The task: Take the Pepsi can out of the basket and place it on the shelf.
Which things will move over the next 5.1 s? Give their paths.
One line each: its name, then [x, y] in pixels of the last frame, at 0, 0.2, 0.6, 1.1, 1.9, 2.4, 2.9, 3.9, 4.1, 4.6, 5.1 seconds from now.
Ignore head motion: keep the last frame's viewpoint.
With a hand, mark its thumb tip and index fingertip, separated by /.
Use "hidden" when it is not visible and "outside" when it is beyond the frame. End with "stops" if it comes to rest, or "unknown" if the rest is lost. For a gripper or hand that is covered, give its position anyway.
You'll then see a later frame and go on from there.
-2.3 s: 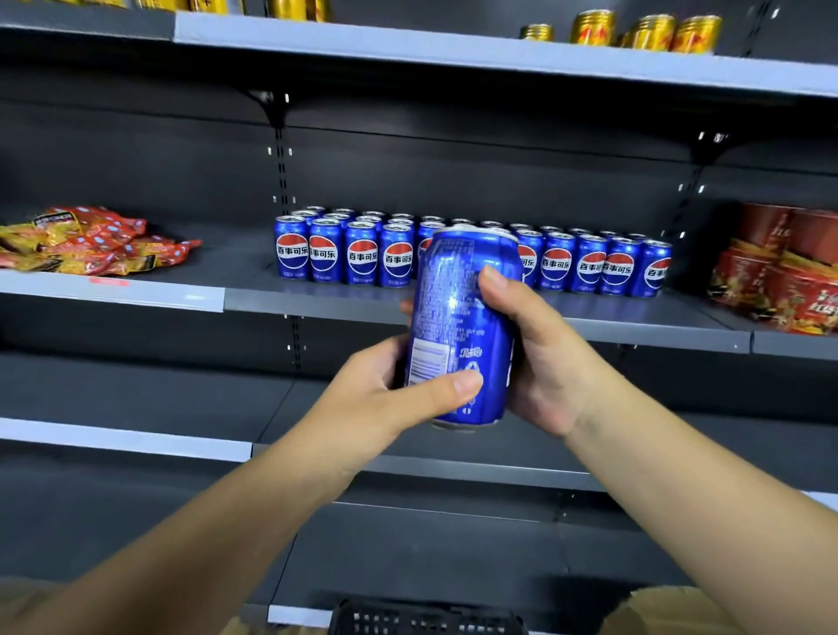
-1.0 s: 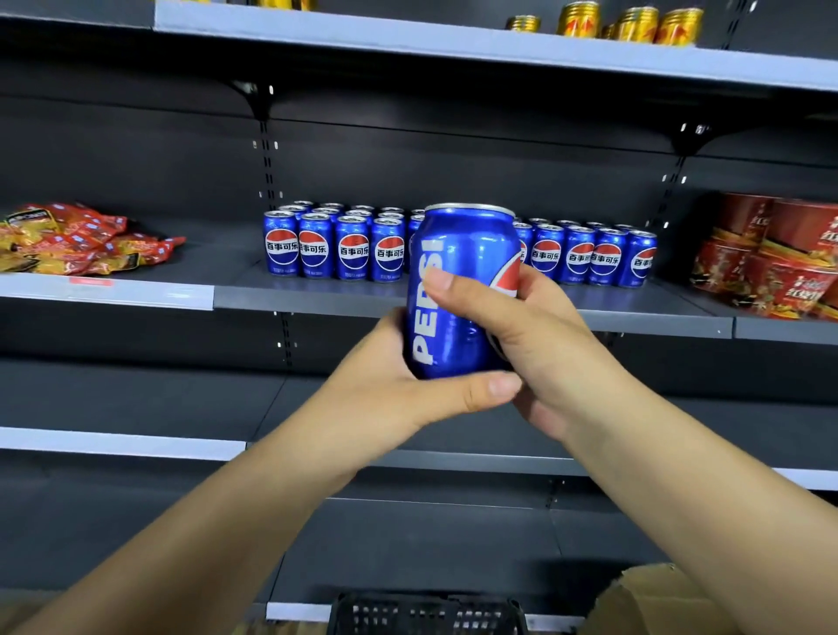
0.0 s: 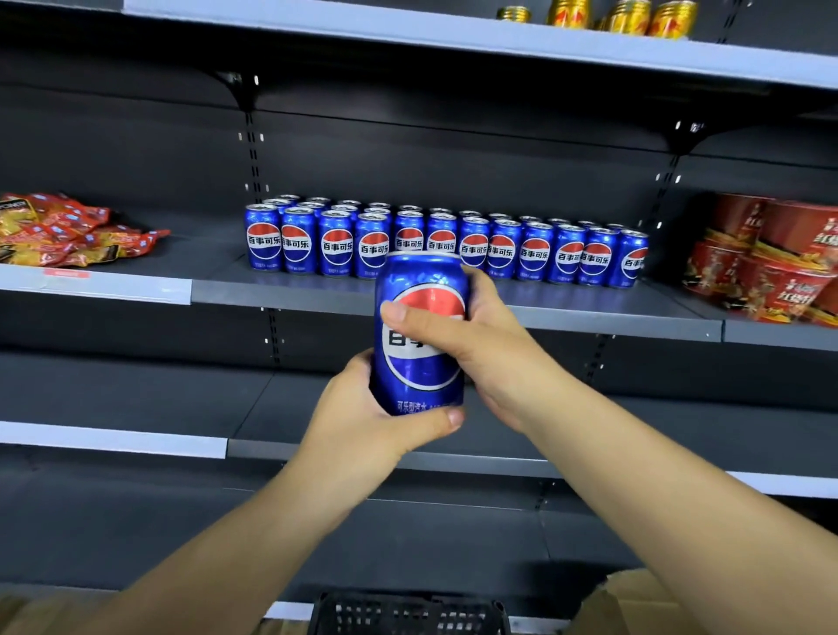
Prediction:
blue Pepsi can: [420, 335] [429, 333] [408, 311] [395, 254] [403, 254] stops
left hand: [470, 420]/[434, 363] [468, 408]/[443, 360] [441, 373]/[408, 327] [325, 284]/[327, 270] [341, 271]/[347, 267] [337, 269]/[341, 266] [336, 269]/[338, 269] [337, 271]/[338, 273] [339, 272]/[340, 267] stops
right hand: [386, 318]/[414, 271] [400, 391]/[402, 349] [385, 354]/[396, 323] [365, 268]/[396, 265] [383, 270]/[411, 262] [386, 269]/[418, 257] [378, 272]/[420, 259] [395, 275]/[423, 257] stops

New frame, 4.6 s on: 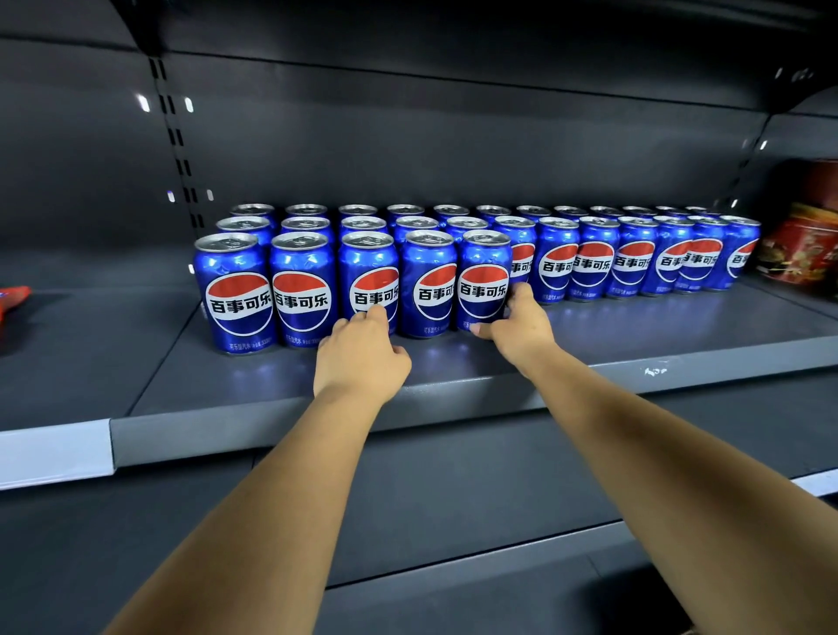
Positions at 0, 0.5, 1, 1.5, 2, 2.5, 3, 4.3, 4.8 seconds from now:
left hand: [388, 338]/[380, 323] [387, 337]/[380, 321] [377, 327]/[380, 336] [382, 331]/[374, 329] [382, 364]/[378, 346] [470, 517]/[454, 480] outside outside outside
right hand: [469, 326]/[497, 294] [466, 326]/[499, 293] [463, 313]/[512, 274] [465, 310]/[516, 274] [485, 345]/[531, 305] [586, 505]/[595, 439] outside/[635, 589] outside outside

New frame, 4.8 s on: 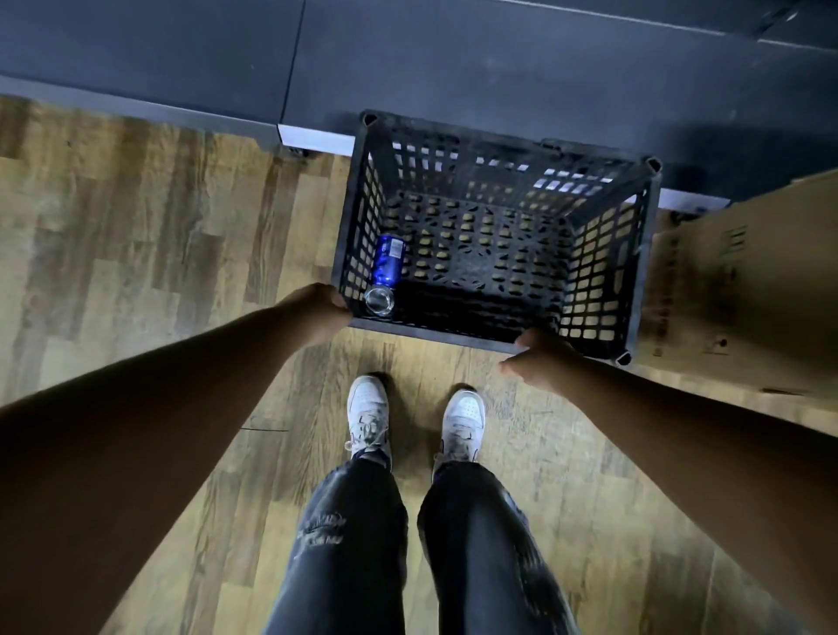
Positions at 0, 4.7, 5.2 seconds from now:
right hand: [500, 363]/[515, 344] [455, 299]/[457, 293] [449, 293]/[450, 274]

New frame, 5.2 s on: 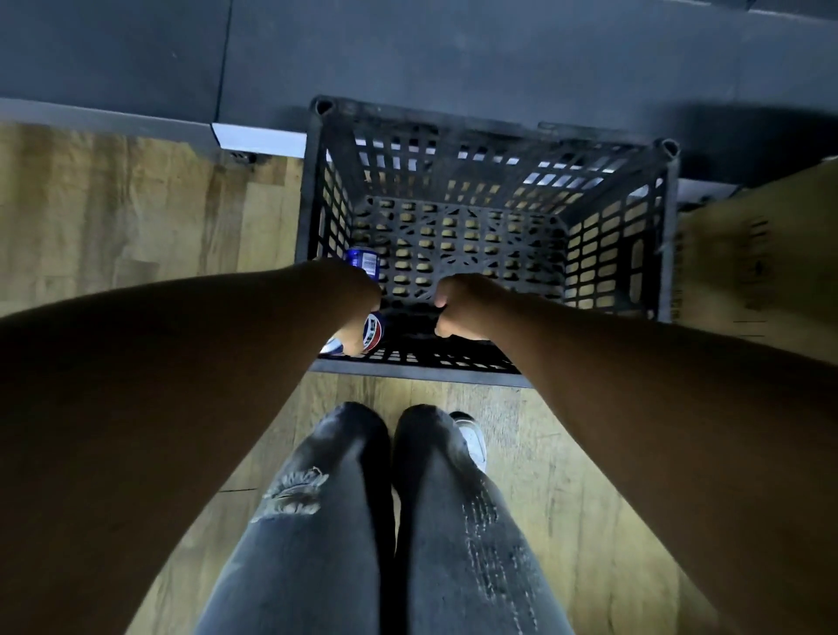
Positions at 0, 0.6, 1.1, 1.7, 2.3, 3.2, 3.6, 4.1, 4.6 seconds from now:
blue Pepsi can: hidden [340, 327] [337, 307] hidden hidden hidden hidden hidden hidden
right hand: [443, 321]/[439, 296] [482, 296]/[465, 264] [506, 290]/[509, 258] unknown

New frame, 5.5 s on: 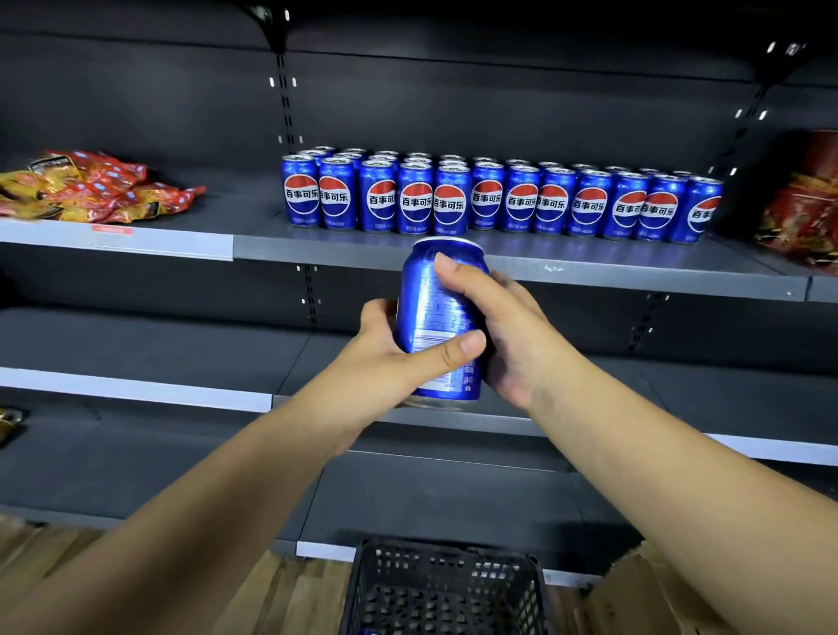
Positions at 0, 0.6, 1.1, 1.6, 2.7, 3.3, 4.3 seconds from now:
blue Pepsi can: [441, 322] [440, 336] [453, 315] [482, 328] [525, 319] [488, 280] [532, 225]
left hand: [497, 326]/[437, 303] [469, 383]/[473, 372] [503, 385]/[490, 345] [509, 360]/[499, 346] [569, 389]/[555, 358] [509, 339]/[490, 291] [487, 250]/[504, 238]
right hand: [430, 264]/[424, 279] [439, 286]/[411, 300] [425, 265]/[421, 251] [488, 258]/[458, 280] [495, 300]/[504, 294] [460, 314]/[470, 285] [505, 247]/[525, 219]

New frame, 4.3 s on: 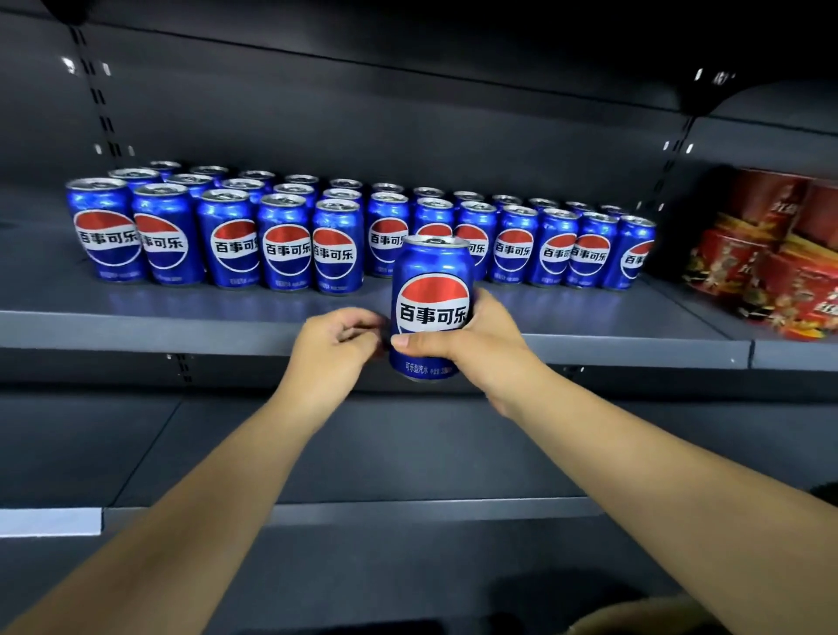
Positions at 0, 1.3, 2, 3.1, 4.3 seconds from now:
blue Pepsi can: [431, 308] [415, 270] [410, 264] [391, 250] [389, 250]
left hand: [374, 334]/[393, 324] [365, 290]/[374, 287] [361, 290]/[366, 288] [355, 285]/[356, 280] [374, 304]/[380, 286]
right hand: [391, 344]/[421, 298] [383, 298]/[416, 268] [394, 307]/[427, 265] [395, 290]/[410, 286] [399, 308]/[401, 302]

